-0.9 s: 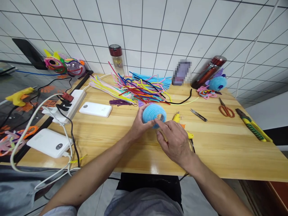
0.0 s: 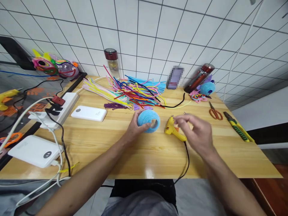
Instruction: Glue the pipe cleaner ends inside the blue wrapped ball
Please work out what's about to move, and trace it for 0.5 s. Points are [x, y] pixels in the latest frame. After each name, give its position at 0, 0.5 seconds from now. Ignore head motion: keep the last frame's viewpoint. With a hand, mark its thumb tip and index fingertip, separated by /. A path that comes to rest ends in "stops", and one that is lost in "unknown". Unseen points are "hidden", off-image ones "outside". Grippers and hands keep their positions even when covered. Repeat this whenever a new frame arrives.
left hand: [151, 123]/[145, 111] [147, 118]/[142, 110]
right hand: [177, 119]/[172, 119] [167, 88]/[166, 87]

